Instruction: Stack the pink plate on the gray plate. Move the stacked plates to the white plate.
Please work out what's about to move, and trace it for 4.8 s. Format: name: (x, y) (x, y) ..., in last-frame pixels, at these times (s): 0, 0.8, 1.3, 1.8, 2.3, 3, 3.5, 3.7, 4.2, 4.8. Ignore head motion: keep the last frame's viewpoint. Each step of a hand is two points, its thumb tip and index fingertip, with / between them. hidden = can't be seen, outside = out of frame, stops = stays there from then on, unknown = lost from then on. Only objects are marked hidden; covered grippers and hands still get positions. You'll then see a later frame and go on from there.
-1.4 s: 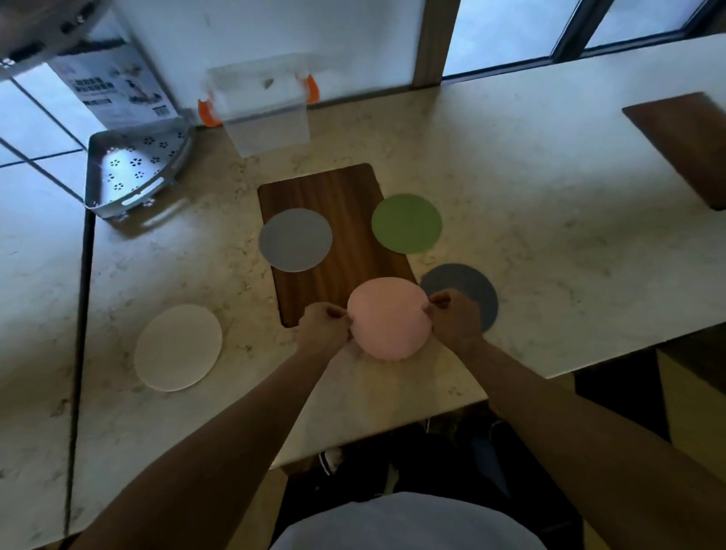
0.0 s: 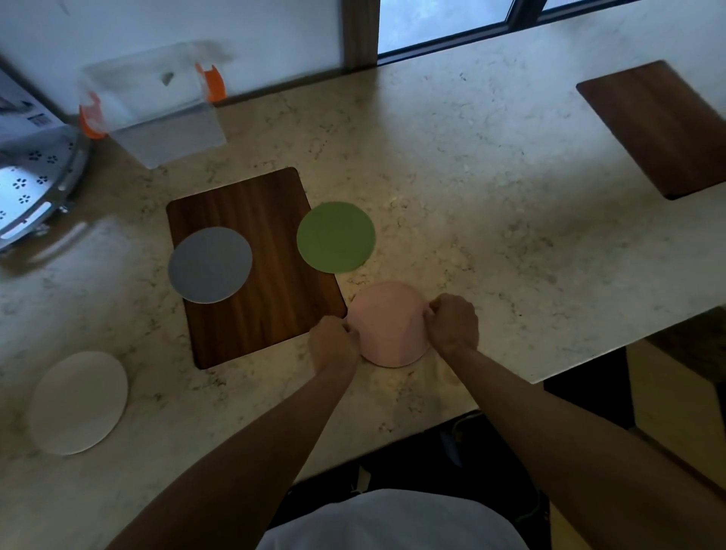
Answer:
plain pink round plate: (390, 324) (359, 269) (337, 236) (335, 233) (336, 235) (328, 237) (223, 255) (207, 260) stops
left hand: (350, 330)/(352, 342) (321, 277)/(317, 273) (302, 250)/(299, 246) (294, 246)/(303, 247) (294, 246)/(299, 250) (286, 245)/(292, 243) (175, 266)/(176, 264) (160, 270)/(162, 264) (160, 274)/(164, 267) (163, 275)/(167, 268)
right hand: (427, 306)/(428, 314) (390, 248)/(392, 242) (367, 214)/(366, 210) (371, 213)/(366, 214) (368, 213)/(369, 219) (354, 216)/(357, 217) (256, 228)/(260, 228) (241, 234)/(247, 230) (242, 240)/(248, 234) (239, 242)/(247, 244)

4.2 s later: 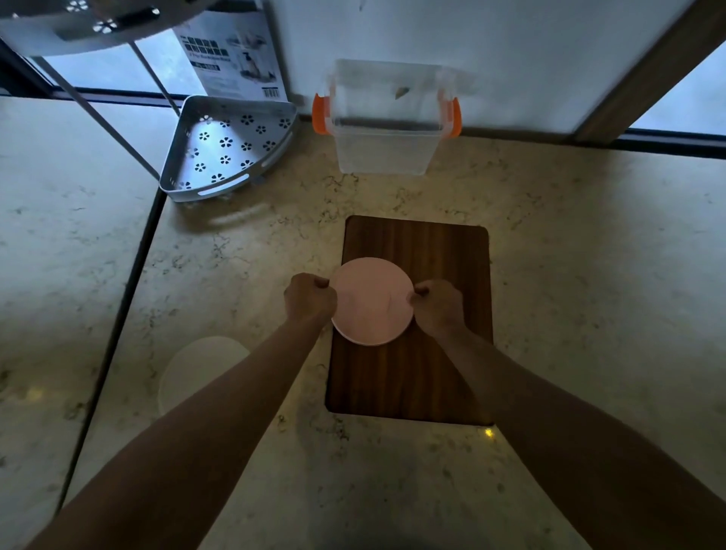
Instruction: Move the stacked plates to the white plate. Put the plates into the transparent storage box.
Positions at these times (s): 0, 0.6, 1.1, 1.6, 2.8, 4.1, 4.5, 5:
plain pink round plate: (371, 301) (371, 301) (365, 304) (248, 360) (189, 398) (240, 356) (334, 275) (391, 99)
white round plate: (200, 374) (200, 374) (200, 374) (200, 374) (224, 428) (253, 395) hidden hidden
left hand: (327, 295)/(328, 285) (329, 297)/(331, 288) (325, 295)/(317, 282) (204, 360)/(210, 351) (154, 404)/(161, 403) (208, 337)/(210, 337) (297, 251)/(295, 250) (342, 97)/(336, 97)
right hand: (413, 291)/(418, 284) (410, 292)/(413, 295) (402, 294)/(407, 291) (299, 335)/(303, 334) (245, 363)/(251, 365) (289, 334)/(298, 335) (374, 254)/(380, 253) (432, 86)/(433, 85)

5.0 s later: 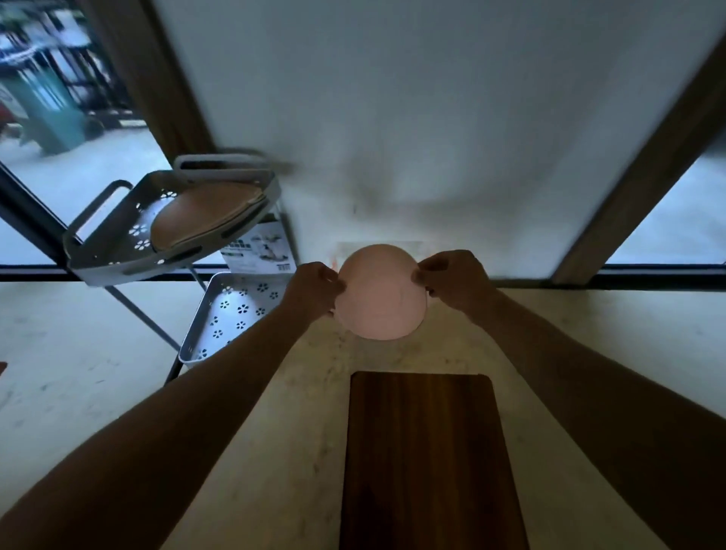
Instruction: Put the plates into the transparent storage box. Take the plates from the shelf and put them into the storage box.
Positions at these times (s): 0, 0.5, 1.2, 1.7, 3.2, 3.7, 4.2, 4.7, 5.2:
plain pink round plate: (381, 291) (378, 251) (378, 266) (377, 268) (366, 268) stops
pink embossed plates with hanging loops: (204, 215) (204, 215) (204, 215) (204, 215) (208, 206) (199, 188) (280, 170) (380, 245) (381, 241)
left hand: (341, 283)/(337, 284) (347, 254)/(343, 252) (348, 259)/(347, 256) (347, 257)/(343, 252) (196, 235)/(202, 223) (187, 218)/(195, 211) (223, 160)/(212, 145) (315, 225)/(320, 223) (339, 219)/(342, 218)
right hand: (414, 272)/(416, 271) (410, 247)/(411, 243) (407, 255)/(408, 253) (407, 251)/(411, 249) (221, 207)/(236, 227) (214, 176)/(211, 200) (284, 104)/(280, 119) (396, 183)/(385, 183) (407, 203)/(403, 203)

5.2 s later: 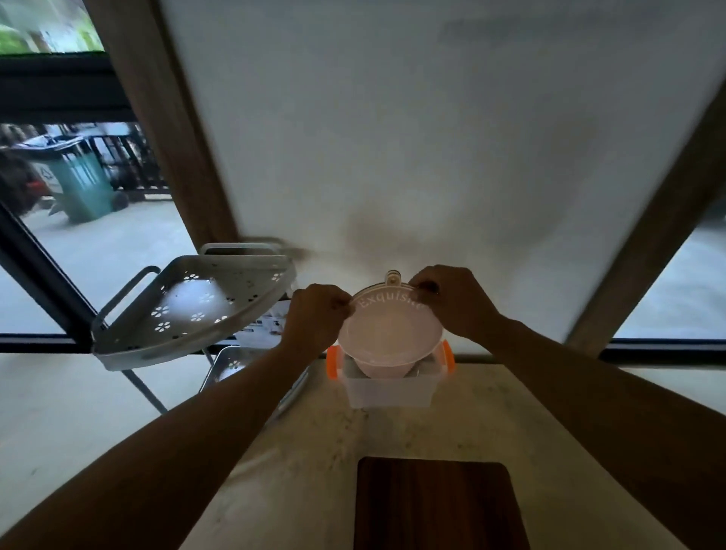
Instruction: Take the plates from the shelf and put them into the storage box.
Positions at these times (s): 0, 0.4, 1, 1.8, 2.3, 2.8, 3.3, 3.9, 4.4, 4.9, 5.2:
pink embossed plates with hanging loops: (390, 324) (388, 342) (386, 347) (387, 354) (388, 350) (388, 361) stops
left hand: (351, 304)/(354, 303) (355, 322)/(357, 322) (360, 328)/(360, 328) (359, 331)/(358, 326) (365, 332)/(354, 316) (383, 360)/(354, 314) (374, 430)/(329, 354) (362, 396)/(332, 349) (360, 344)/(356, 344) (362, 339)/(362, 328) (361, 334)/(362, 331)
right hand: (415, 291)/(411, 290) (408, 314)/(406, 313) (406, 320)/(402, 316) (405, 324)/(402, 317) (404, 334)/(413, 310) (432, 361)/(443, 311) (462, 437)/(471, 350) (423, 408)/(427, 365) (431, 346)/(426, 335) (413, 339)/(412, 332) (414, 333)/(414, 334)

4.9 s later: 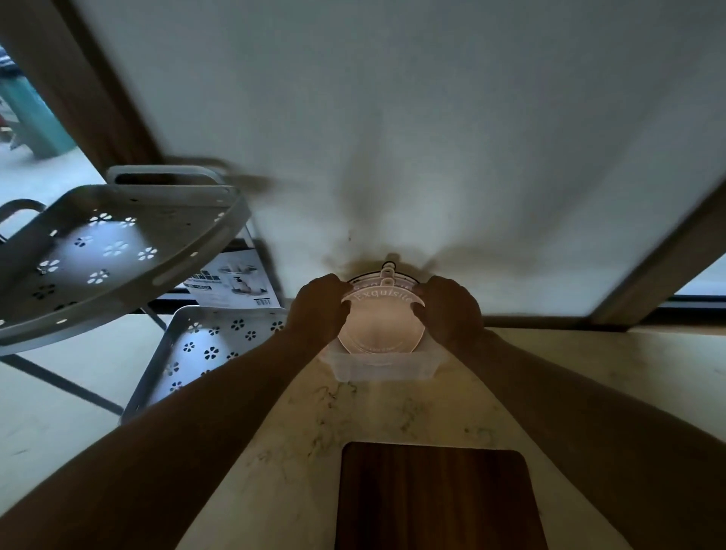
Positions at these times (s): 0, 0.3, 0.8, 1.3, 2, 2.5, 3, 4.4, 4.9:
pink embossed plates with hanging loops: (382, 321) (381, 319) (382, 320) (382, 318) (380, 316) (383, 317) (381, 319) (383, 300) (386, 309)
right hand: (414, 300)/(414, 290) (416, 293)/(415, 293) (416, 292)/(416, 294) (410, 285)/(414, 281) (411, 294)/(415, 270) (412, 293)/(409, 270) (408, 295)/(408, 281) (403, 291)/(406, 271) (410, 296)/(407, 279)

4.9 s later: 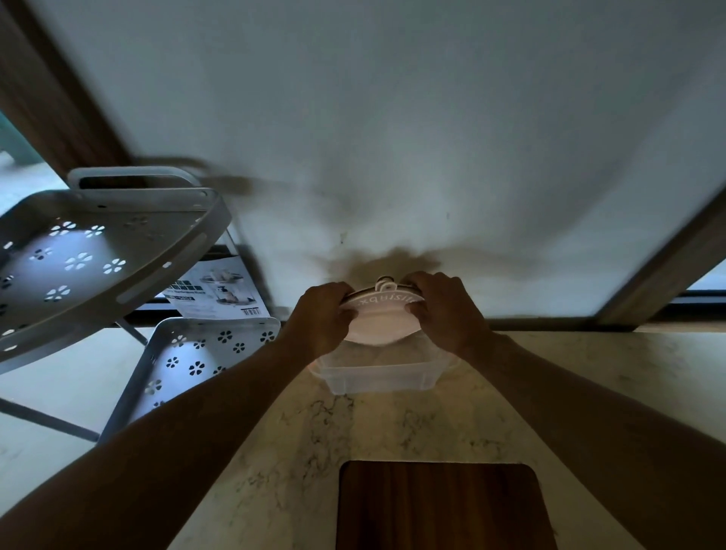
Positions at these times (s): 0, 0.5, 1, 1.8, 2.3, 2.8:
left hand: (355, 306)/(354, 298) (353, 308)/(353, 296) (351, 301)/(351, 289) (345, 295)/(347, 286) (348, 298)/(346, 282) (347, 301)/(342, 276)
right hand: (408, 302)/(405, 284) (408, 307)/(404, 287) (409, 297)/(404, 278) (407, 296)/(403, 279) (405, 289)/(403, 270) (406, 295)/(410, 270)

